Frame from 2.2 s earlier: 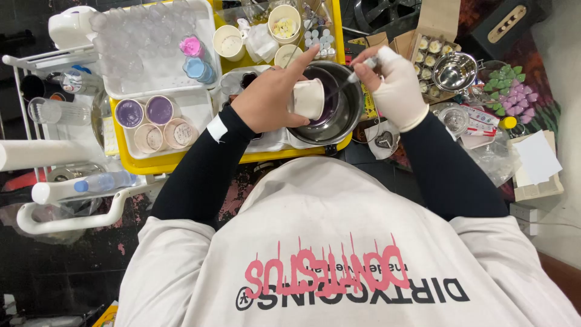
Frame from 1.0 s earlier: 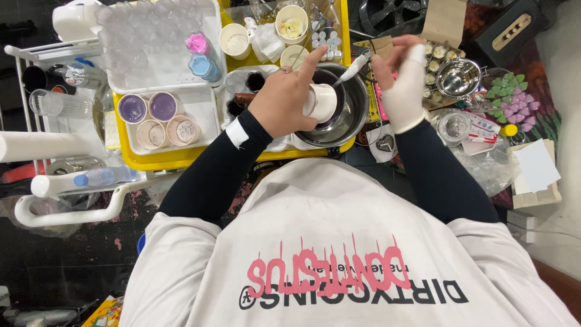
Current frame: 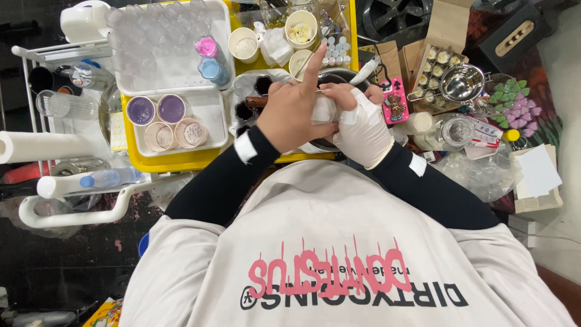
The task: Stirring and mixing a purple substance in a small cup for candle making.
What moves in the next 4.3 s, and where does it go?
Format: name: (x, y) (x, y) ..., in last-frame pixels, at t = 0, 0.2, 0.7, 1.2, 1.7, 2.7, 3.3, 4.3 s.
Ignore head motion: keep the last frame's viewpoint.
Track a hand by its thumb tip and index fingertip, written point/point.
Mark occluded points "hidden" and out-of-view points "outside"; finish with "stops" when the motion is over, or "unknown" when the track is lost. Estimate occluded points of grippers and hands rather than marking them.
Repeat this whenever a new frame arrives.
white paper cup of purple wax: (323, 107) (330, 109) (337, 118) (337, 118) (344, 108) (346, 104) (347, 105) (335, 109)
left hand: (332, 135)/(318, 45) (313, 132)/(315, 57) (308, 121)/(317, 99) (308, 122)/(308, 91) (205, 49)/(289, 68) (288, 50)/(292, 44) (289, 56)/(285, 54) (341, 132)/(335, 77)
right hand: (322, 126)/(328, 94) (325, 127)/(340, 94) (324, 137)/(350, 100) (324, 138)/(351, 101) (332, 128)/(358, 90) (329, 123)/(356, 82) (333, 123)/(356, 84) (345, 119)/(348, 80)

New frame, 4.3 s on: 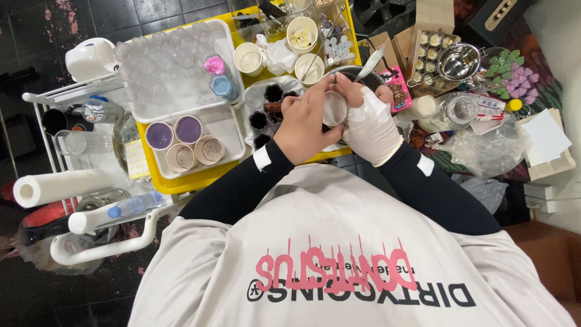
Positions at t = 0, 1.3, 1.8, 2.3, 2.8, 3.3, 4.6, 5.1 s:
white paper cup of purple wax: (333, 108) (326, 104) (328, 104) (323, 105) (305, 97) (311, 106) stops
white-handled metal spatula: (363, 73) (363, 73) (351, 74) (353, 77) (356, 100) (356, 103) (357, 107) (356, 109)
left hand: (342, 131)/(328, 77) (327, 123)/(318, 77) (327, 122)/(329, 89) (321, 123)/(324, 97) (298, 105)/(307, 90) (307, 100)/(308, 91) (313, 95)/(312, 92) (320, 96)/(311, 99)
right hand: (344, 117)/(341, 78) (334, 126)/(334, 72) (348, 73)/(358, 44) (350, 78)/(356, 54) (358, 108)/(361, 100) (362, 108)/(365, 104) (362, 114)/(365, 109) (361, 114)/(365, 110)

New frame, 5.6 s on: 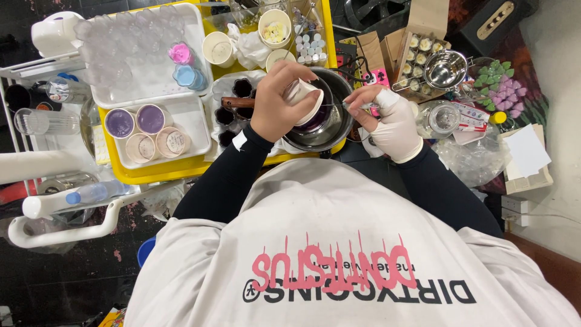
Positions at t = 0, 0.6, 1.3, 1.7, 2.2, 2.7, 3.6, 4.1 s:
white paper cup of purple wax: (306, 102) (306, 104) (307, 105) (301, 99) (284, 89) (288, 92) (291, 81) (289, 80)
left hand: (315, 95)/(311, 79) (309, 87)/(309, 83) (314, 82)/(310, 86) (299, 70)/(299, 79) (244, 57)/(278, 68) (258, 69)/(283, 69) (296, 67)/(289, 59) (295, 69)/(287, 60)
right hand: (351, 112)/(354, 108) (351, 117)/(355, 113) (349, 117)/(353, 112) (349, 120)/(352, 117) (352, 113)/(351, 105) (373, 100)/(370, 96) (369, 98)/(366, 96) (376, 103)/(373, 99)

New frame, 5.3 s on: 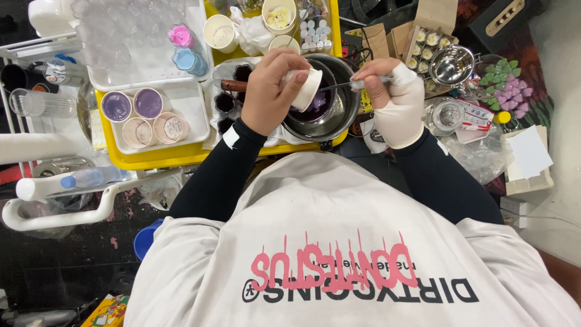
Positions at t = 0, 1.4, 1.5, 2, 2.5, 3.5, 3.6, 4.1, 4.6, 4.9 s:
white paper cup of purple wax: (305, 88) (280, 72) (280, 72) (301, 92) (315, 113) (305, 115) (307, 114) (312, 116) (314, 110) (314, 111)
white-handled metal spatula: (352, 84) (368, 84) (374, 81) (389, 98) (366, 128) (335, 139) (337, 135) (352, 126) (347, 133) (351, 126)
left hand: (306, 72)/(303, 67) (251, 64)/(287, 58) (251, 67)/(285, 59) (279, 73)/(309, 86) (299, 86)/(328, 95) (289, 84)/(314, 93) (292, 84)/(316, 93) (294, 89)/(317, 93) (291, 83)/(317, 86) (291, 86)/(317, 88)
right hand: (366, 79)/(363, 78) (403, 67)/(397, 69) (415, 64)/(407, 66) (444, 114)/(436, 104) (378, 158)/(382, 144) (339, 177)/(345, 167) (341, 182)/(348, 165) (350, 142)/(360, 136) (341, 173)/(353, 163) (341, 167)/(354, 157)

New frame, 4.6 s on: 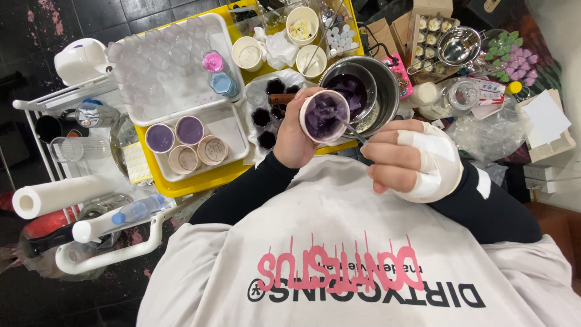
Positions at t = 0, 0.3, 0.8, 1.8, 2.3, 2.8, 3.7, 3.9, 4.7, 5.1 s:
white paper cup of purple wax: (324, 116) (325, 117) (326, 117) (325, 117) (322, 113) (324, 115) (322, 113) (325, 111) (324, 89) (333, 86)
white-handled metal spatula: (361, 138) (365, 131) (370, 131) (369, 135) (370, 132) (368, 130) (355, 138) (344, 143) (369, 101) (375, 106)
left hand: (298, 93)/(325, 93) (298, 96)/(325, 94) (293, 99)/(321, 92) (295, 98)/(318, 92) (284, 95)/(313, 90) (293, 96)/(313, 90) (295, 91)/(317, 92) (296, 89)/(318, 91) (329, 73)/(323, 65) (340, 92)/(340, 76)
right hand: (360, 178)/(372, 168) (360, 172)/(372, 162) (379, 148)/(382, 147) (374, 162)/(383, 156) (370, 165)/(383, 160) (379, 165)/(388, 154) (363, 187)/(365, 170) (352, 183)/(353, 168) (387, 119)/(387, 120) (392, 117)/(390, 119)

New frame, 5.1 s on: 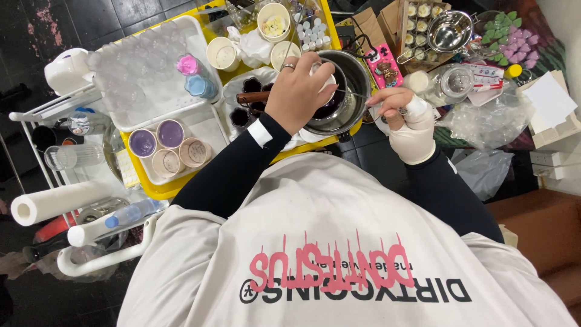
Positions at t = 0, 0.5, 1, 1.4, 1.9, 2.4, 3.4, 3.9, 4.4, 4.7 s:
white paper cup of purple wax: (323, 82) (327, 87) (331, 86) (327, 88) (307, 82) (295, 77) (304, 87) (297, 84) (313, 88) (318, 87)
white-handled metal spatula: (367, 99) (369, 100) (365, 105) (366, 106) (362, 102) (390, 82) (357, 75) (354, 84) (367, 87) (368, 91)
left hand: (332, 87)/(330, 71) (337, 83)/(330, 75) (339, 85)/(338, 72) (335, 84)/(333, 74) (295, 59)/(303, 59) (270, 59)/(288, 56) (275, 60)/(300, 63) (264, 62)/(289, 59) (309, 73)/(307, 64) (327, 85)/(324, 67)
right hand: (383, 109)/(383, 111) (385, 108)/(384, 109) (378, 111)/(378, 113) (376, 112)/(377, 114) (373, 108)/(372, 107) (445, 72)/(432, 71) (385, 61)/(379, 70) (392, 58)/(379, 69) (402, 66)/(390, 74) (396, 84)/(386, 87)

